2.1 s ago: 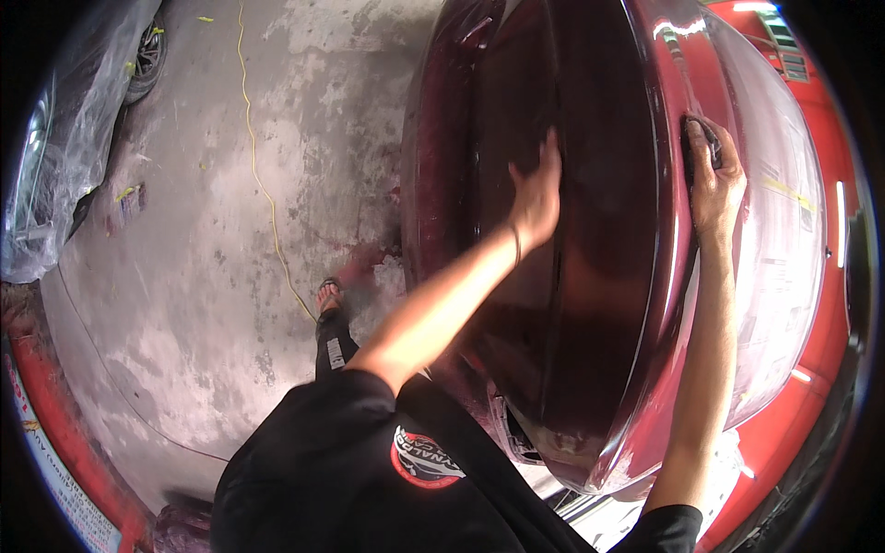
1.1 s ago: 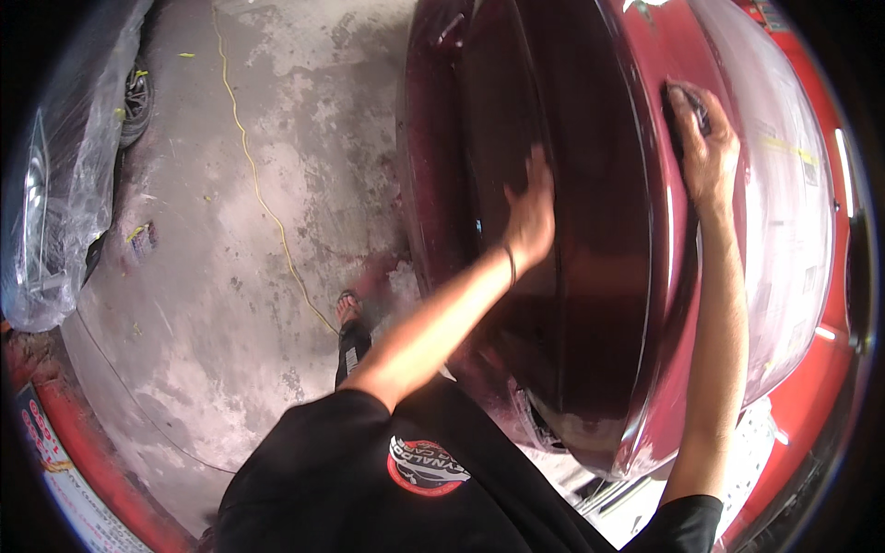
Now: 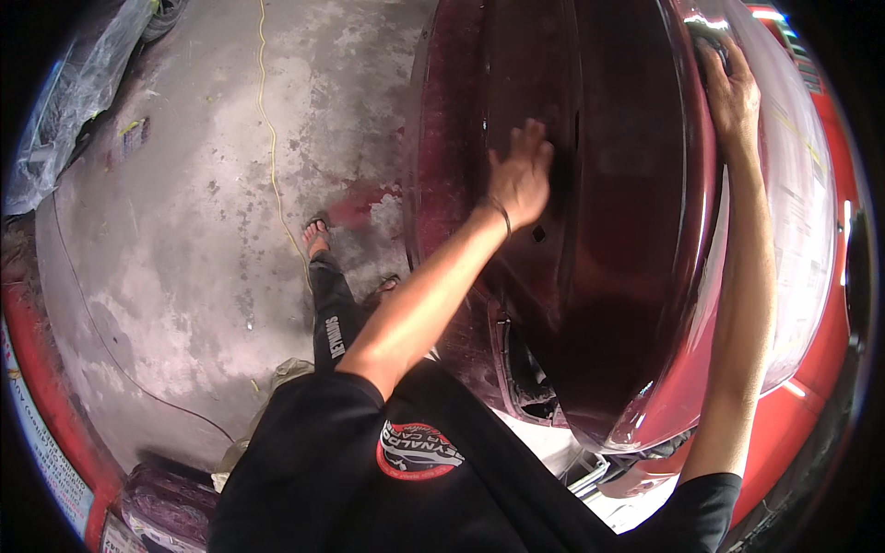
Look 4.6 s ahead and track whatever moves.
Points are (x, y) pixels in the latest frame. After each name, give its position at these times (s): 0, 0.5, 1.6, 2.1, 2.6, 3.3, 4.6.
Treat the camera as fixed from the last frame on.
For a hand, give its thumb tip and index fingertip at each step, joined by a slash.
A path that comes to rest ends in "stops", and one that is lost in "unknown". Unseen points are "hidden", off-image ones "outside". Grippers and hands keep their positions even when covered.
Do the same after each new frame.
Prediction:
crumpled gray cloth: (716, 54) (712, 58) (718, 54) (718, 56) (729, 69) (723, 95) (719, 83)
left hand: (545, 156)/(545, 126) (567, 210)/(558, 175) (537, 150)/(530, 132) (563, 196)/(555, 163) (510, 205)/(501, 175) (482, 191)/(483, 187) outside
right hand: (706, 45)/(701, 27) (701, 50)/(695, 31) (706, 46)/(705, 31) (704, 47)/(701, 32) (715, 62)/(720, 50) (713, 78)/(710, 67) (714, 60)/(713, 90)

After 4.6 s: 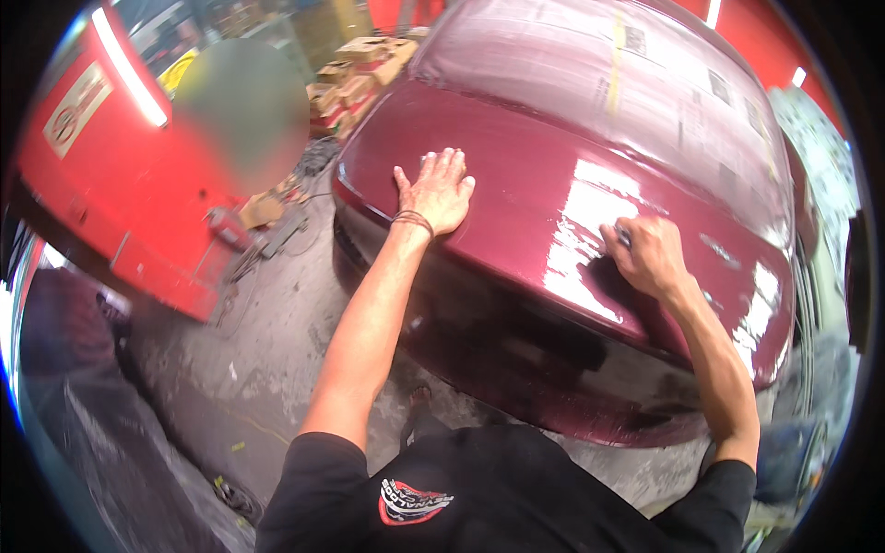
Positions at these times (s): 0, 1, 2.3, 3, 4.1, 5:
crumpled gray cloth: (624, 238) (622, 226) hidden (448, 119) (436, 111) (441, 122)
sanding block with dark sandpaper: hidden (678, 274) hidden hidden hidden (742, 216)
left hand: (469, 180)/(455, 153) (646, 256)/(668, 213) (550, 140)/(538, 134) (455, 123)/(457, 110) (445, 115)/(443, 102) (448, 128)/(444, 111)
right hand: (604, 230)/(625, 245) (669, 282)/(696, 268) (587, 223)/(609, 207) (620, 187)/(627, 171) (680, 210)/(683, 199) (746, 218)/(751, 207)

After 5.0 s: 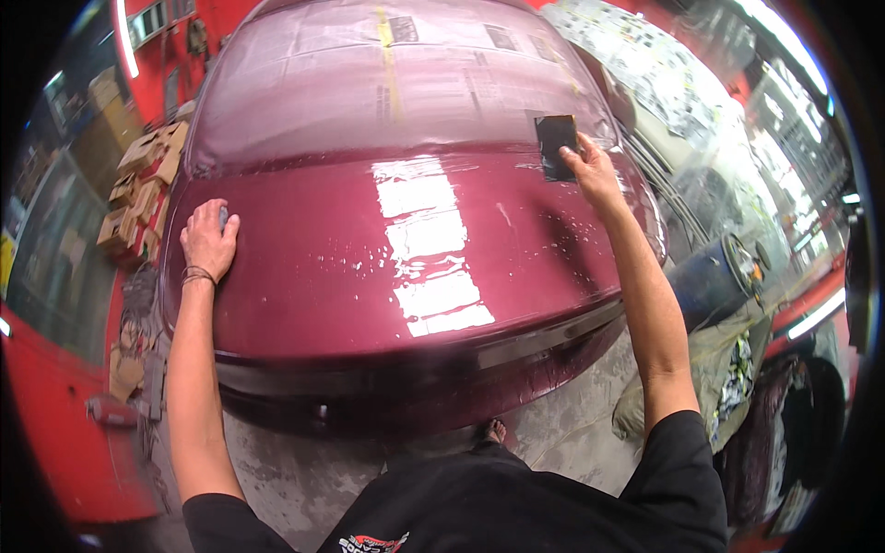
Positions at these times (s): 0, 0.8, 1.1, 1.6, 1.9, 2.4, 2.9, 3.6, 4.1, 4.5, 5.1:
crumpled gray cloth: (223, 217) (257, 299) (257, 284) (232, 292) (233, 283) (229, 281) (212, 270) (187, 261) (194, 267) (195, 263) (195, 277)
sanding block with dark sandpaper: (556, 147) (541, 167) (327, 172) (554, 159) (288, 190) (544, 252) (263, 230) (221, 275) (481, 304) (208, 201) (281, 238)
left hand: (232, 220)/(221, 203) (277, 296)/(257, 279) (278, 281)/(260, 264) (244, 291)/(235, 273) (247, 279)/(234, 263) (238, 280)/(219, 256) (231, 268)/(202, 264) (198, 254)/(177, 261) (207, 266)/(184, 263) (211, 258)/(191, 259) (216, 270)/(191, 263)
right hand: (561, 147)/(561, 133) (564, 177)/(550, 167) (354, 180)/(351, 177) (571, 170)/(556, 160) (317, 187)/(301, 185) (571, 252)/(547, 247) (292, 216)/(270, 222) (242, 261)/(221, 268) (513, 289)/(471, 308) (228, 197)/(212, 198) (311, 224)/(287, 230)

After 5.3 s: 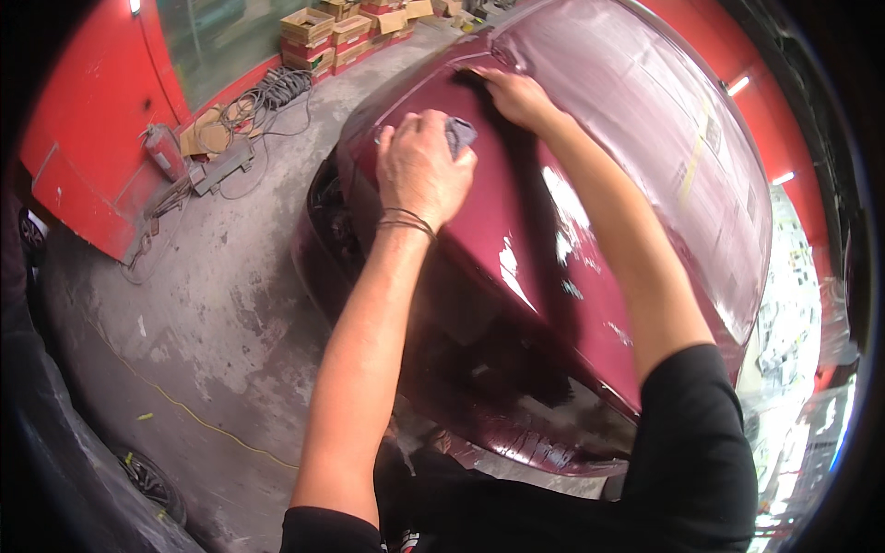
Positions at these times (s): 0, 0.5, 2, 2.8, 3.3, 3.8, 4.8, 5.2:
crumpled gray cloth: (459, 134) (386, 115) (643, 316) stops
sanding block with dark sandpaper: (470, 76) (698, 318) (729, 413) (686, 382) (709, 318) (713, 361) (714, 400) (731, 338)
left hand: (463, 148)/(442, 117) (413, 127)/(402, 107) (728, 407)/(728, 403) (679, 395)/(690, 387) (710, 324)/(713, 314) (711, 364)/(716, 354) (707, 409)/(717, 398) (730, 344)/(730, 337)
right hand: (487, 88)/(479, 71) (699, 337)/(702, 317) (699, 449)/(722, 424) (703, 451)/(711, 440) (716, 402)/(721, 394) stops

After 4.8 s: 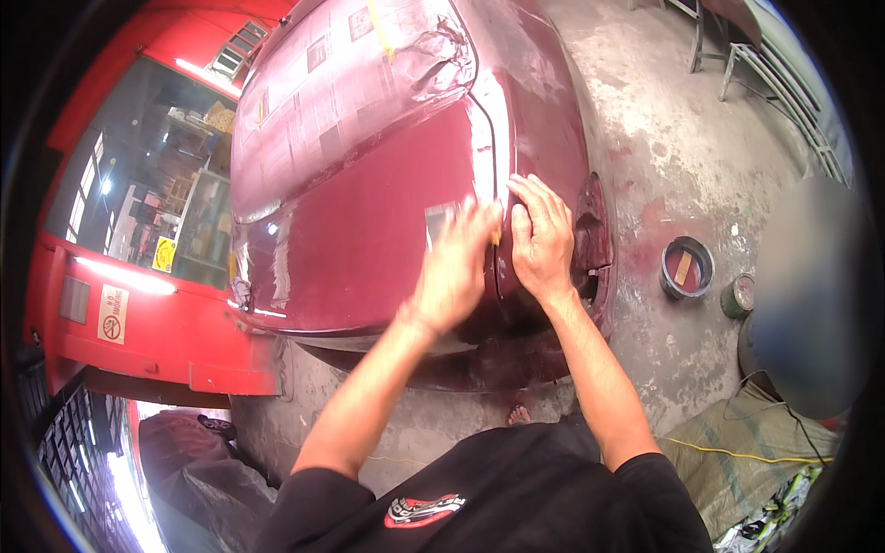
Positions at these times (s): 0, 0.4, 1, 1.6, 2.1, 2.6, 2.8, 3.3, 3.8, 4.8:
sanding block with dark sandpaper: (456, 225) (468, 111) (469, 108) (482, 145) (473, 228) (455, 258) (460, 264) (464, 207) (485, 212) (448, 129)
left hand: (473, 242)/(497, 206) (472, 118)/(482, 105) (472, 117)/(479, 104) (463, 135)/(475, 118) (460, 230)/(474, 201) (289, 272)/(281, 260) (288, 278)/(284, 274) stops
right hand: (520, 207)/(515, 187) (520, 210)/(510, 191) (527, 207)/(520, 188) (527, 212)/(521, 191) (495, 225)/(498, 189) (476, 285)/(464, 262) (459, 289)/(443, 239) (473, 241)/(470, 196) (499, 239)/(486, 199) (445, 144)/(434, 121)

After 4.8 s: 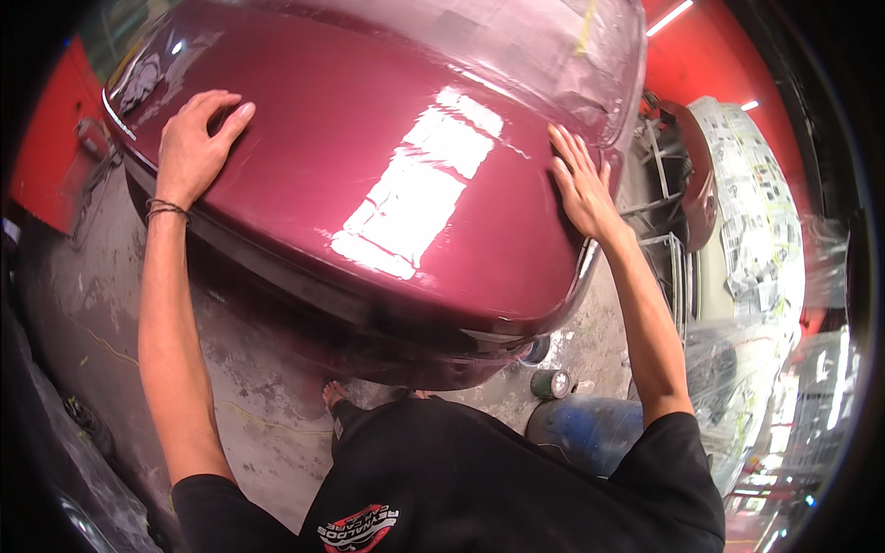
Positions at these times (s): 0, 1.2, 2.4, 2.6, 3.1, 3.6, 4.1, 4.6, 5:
sanding block with dark sandpaper: (561, 149) (370, 133) (354, 252) (251, 207) (371, 203) (480, 208) (557, 217) (577, 175) hidden
left hand: (243, 107)/(230, 98) (224, 112)/(211, 92) (244, 97)/(239, 88) (242, 100)/(238, 85) (256, 100)/(246, 83) (250, 106)/(236, 84) (253, 104)/(238, 83) (238, 102)/(227, 85) (290, 151)/(264, 114)
right hand: (553, 158)/(551, 127) (385, 161)/(368, 115) (368, 277)/(331, 223) (272, 239)/(246, 188) (527, 189)/(533, 156) (523, 218)/(535, 183) (548, 245)/(564, 211) (566, 192)/(578, 167) (554, 238)/(549, 197)

